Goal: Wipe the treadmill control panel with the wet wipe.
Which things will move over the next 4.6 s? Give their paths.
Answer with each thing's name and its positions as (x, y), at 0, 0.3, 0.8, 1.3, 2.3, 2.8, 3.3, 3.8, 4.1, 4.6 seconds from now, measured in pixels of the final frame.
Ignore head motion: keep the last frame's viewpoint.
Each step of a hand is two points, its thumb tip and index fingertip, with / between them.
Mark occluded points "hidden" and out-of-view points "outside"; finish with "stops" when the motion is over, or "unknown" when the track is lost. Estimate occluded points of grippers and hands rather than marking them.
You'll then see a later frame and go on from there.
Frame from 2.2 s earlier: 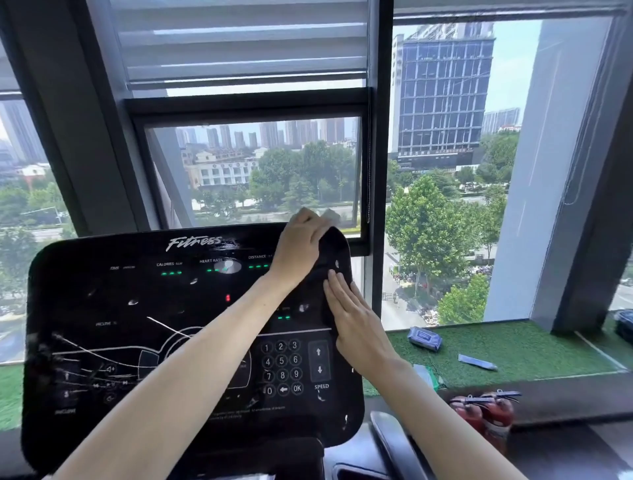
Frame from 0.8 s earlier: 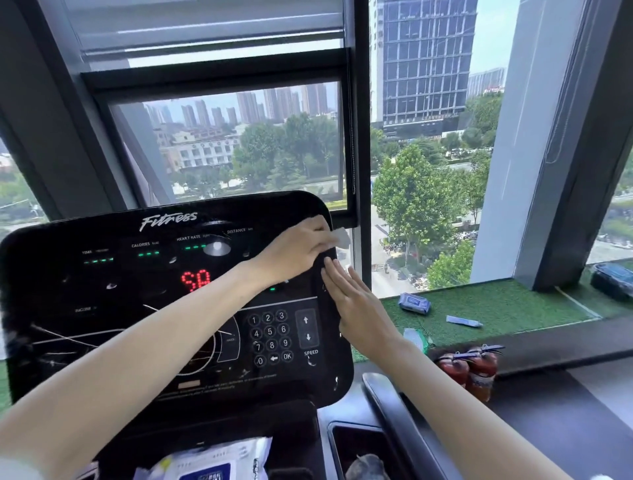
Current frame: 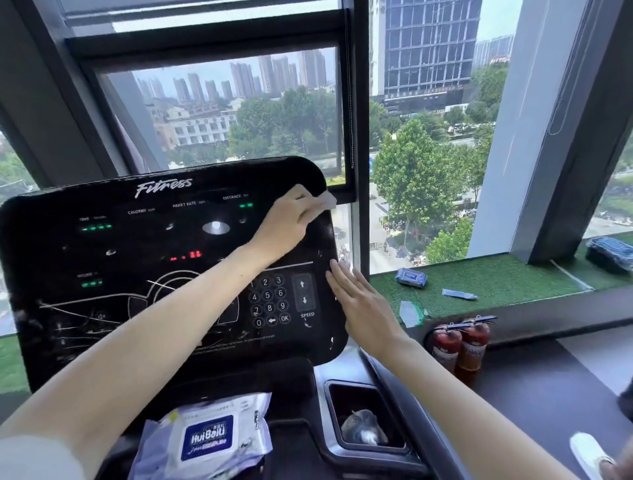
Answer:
white folded wet wipe: (326, 201) (327, 207) (341, 248) (333, 232) (344, 265) (356, 316) (350, 310) (342, 343) (337, 346) (345, 340)
left hand: (318, 209)/(326, 207) (320, 217)/(328, 212) (333, 256)/(340, 253) (324, 244)/(331, 237) (331, 278)/(341, 273) (329, 320)/(349, 321) (319, 321)/(341, 316) (312, 339)/(326, 346) (301, 340)/(316, 350) (334, 333)/(344, 337)
right hand: (360, 314)/(334, 274) (360, 316)/(333, 273) (360, 314)/(332, 271) (376, 356)/(338, 307) (367, 361)/(343, 330) (368, 358)/(376, 313) (370, 357)/(374, 311) (369, 352)/(367, 309) (368, 352)/(367, 308) (383, 343)/(376, 305)

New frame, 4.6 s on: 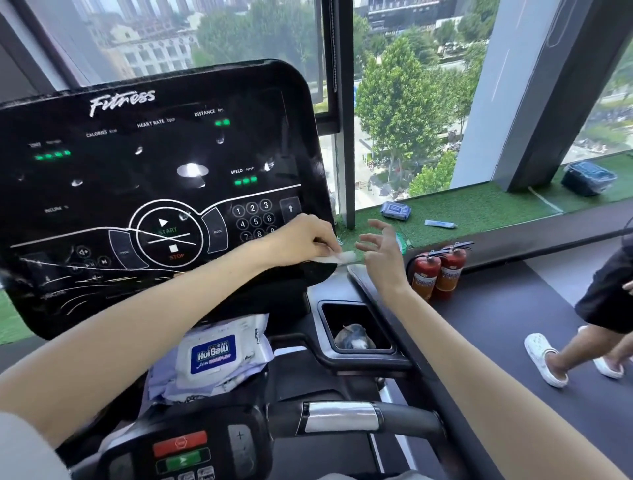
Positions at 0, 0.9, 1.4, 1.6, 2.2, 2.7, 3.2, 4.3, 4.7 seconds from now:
white folded wet wipe: (336, 258) (298, 271) (325, 270) (326, 186) (333, 178) (265, 80) (244, 86) outside outside
left hand: (325, 253)/(335, 255) (286, 259)/(298, 267) (320, 257)/(327, 261) (292, 194)/(313, 184) (305, 178)/(314, 181) (242, 98)/(253, 84) (224, 107)/(230, 87) outside outside
right hand: (372, 259)/(366, 225) (320, 297)/(303, 285) (318, 305)/(306, 281) (318, 303)/(310, 269) (318, 276)/(310, 230) (310, 243)/(297, 193) (290, 229)/(276, 174) (166, 213)/(160, 177) (214, 234)/(181, 182)

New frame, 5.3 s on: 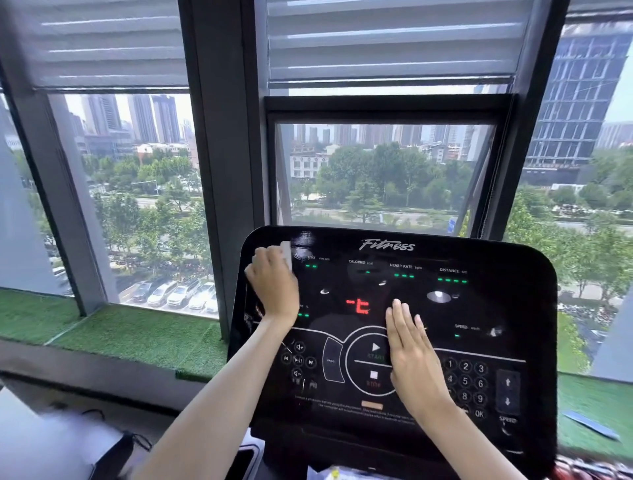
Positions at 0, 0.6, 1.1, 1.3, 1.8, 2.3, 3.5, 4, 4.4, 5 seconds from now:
white folded wet wipe: (286, 252) (294, 250) (311, 246) (370, 256) (401, 260) (437, 268) (481, 291) (479, 272) (502, 293) (492, 292)
left hand: (278, 269)/(281, 258) (286, 266)/(289, 260) (304, 260)/(307, 253) (346, 271)/(360, 261) (379, 277)/(394, 265) (414, 276)/(428, 265) (480, 288)/(478, 289) (481, 265)/(479, 267) (499, 294)/(503, 295) (478, 303)/(498, 300)
right hand: (414, 364)/(400, 314) (414, 370)/(399, 314) (414, 367)/(398, 313) (413, 362)/(398, 312) (413, 363)/(395, 308) (473, 382)/(457, 320) (470, 366)/(462, 313) (505, 406)/(503, 360) (508, 412)/(504, 363) (514, 409)/(503, 360)

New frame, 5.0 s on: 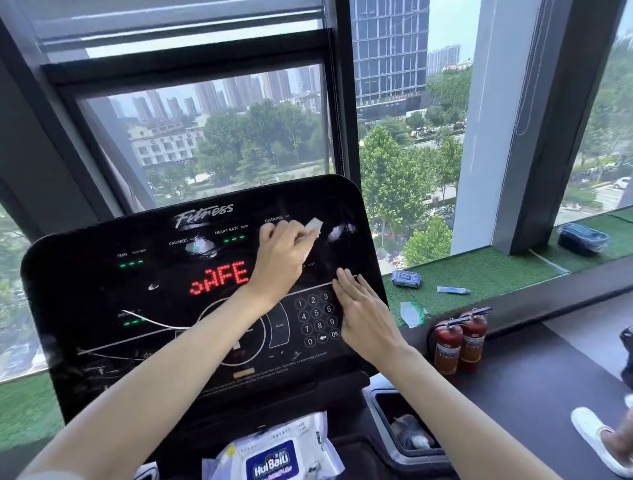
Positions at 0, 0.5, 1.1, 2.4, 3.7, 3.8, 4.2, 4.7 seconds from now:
white folded wet wipe: (314, 227) (313, 249) (292, 254) (152, 265) (79, 317) (115, 312) (166, 310) (109, 303)
left hand: (306, 241)/(319, 232) (302, 254)/(311, 247) (283, 264)/(286, 263) (137, 289)/(144, 269) (82, 338)/(82, 324) (109, 325)/(117, 319) (151, 325)/(155, 315) (114, 310)/(117, 298)
right hand: (355, 318)/(341, 282) (356, 317)/(341, 281) (346, 330)/(344, 284) (236, 362)/(219, 306) (242, 355)/(221, 302) (244, 356)/(223, 302) (242, 357)/(220, 302) (242, 361)/(221, 305)

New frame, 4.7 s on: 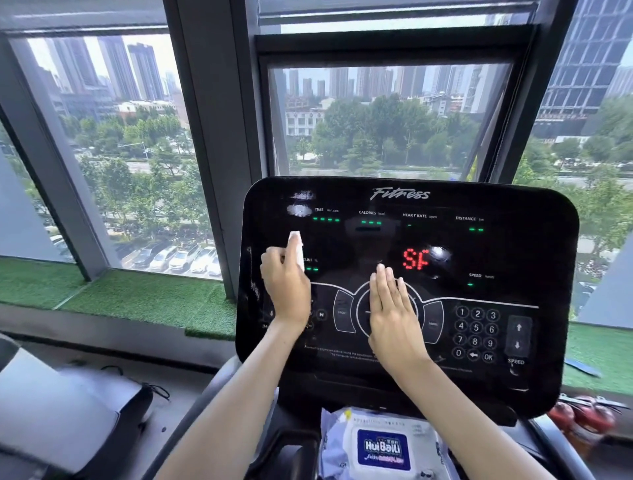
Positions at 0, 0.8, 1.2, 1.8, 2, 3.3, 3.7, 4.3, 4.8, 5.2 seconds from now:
white folded wet wipe: (297, 245) (368, 263) (394, 268) (409, 254) (416, 253) (437, 275) (447, 230) (547, 274) (544, 299) (495, 226)
left hand: (300, 253)/(302, 244) (351, 280)/(366, 258) (372, 272)/(393, 260) (392, 260)/(409, 246) (393, 260)/(413, 249) (424, 277)/(432, 269) (431, 238)/(448, 226) (539, 275)/(543, 272) (515, 299)/(543, 296) (468, 236)/(490, 223)
right hand: (384, 341)/(382, 283) (430, 353)/(418, 295) (455, 361)/(443, 303) (451, 362)/(441, 307) (457, 359)/(449, 304) (481, 362)/(479, 310) (507, 363)/(506, 309) (527, 390)/(527, 336) (537, 403)/(538, 348) (491, 378)/(495, 321)

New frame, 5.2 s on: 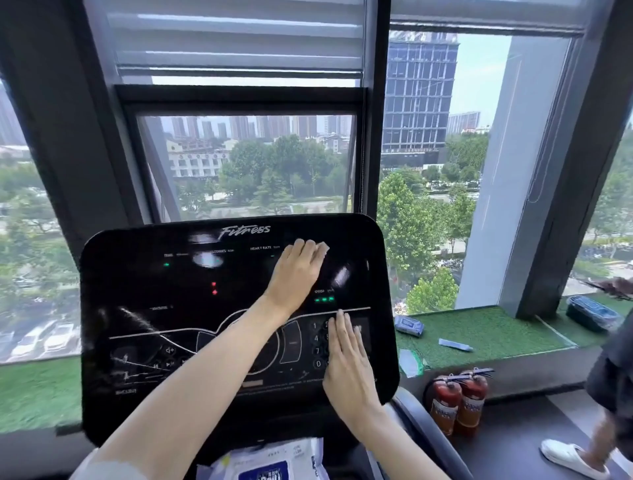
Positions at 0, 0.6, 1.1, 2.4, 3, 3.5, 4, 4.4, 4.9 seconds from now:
white folded wet wipe: (323, 247) (135, 248) (130, 345) (160, 387) (175, 375) (173, 328) (194, 380) (190, 390) (191, 385)
left hand: (306, 259)/(319, 245) (104, 285)/(126, 251) (109, 355)/(127, 336) (142, 387)/(154, 386) (158, 375)/(169, 371) (156, 349)/(171, 330) (169, 381)/(192, 378) (162, 394)/(178, 396) (165, 398)/(184, 389)
right hand: (340, 379)/(339, 327) (227, 388)/(223, 350) (203, 435)/(206, 391) (178, 455)/(202, 402) (179, 455)/(203, 402) (179, 456)/(203, 402) (180, 455)/(204, 403) (219, 451)/(240, 408) (220, 452)/(229, 400)

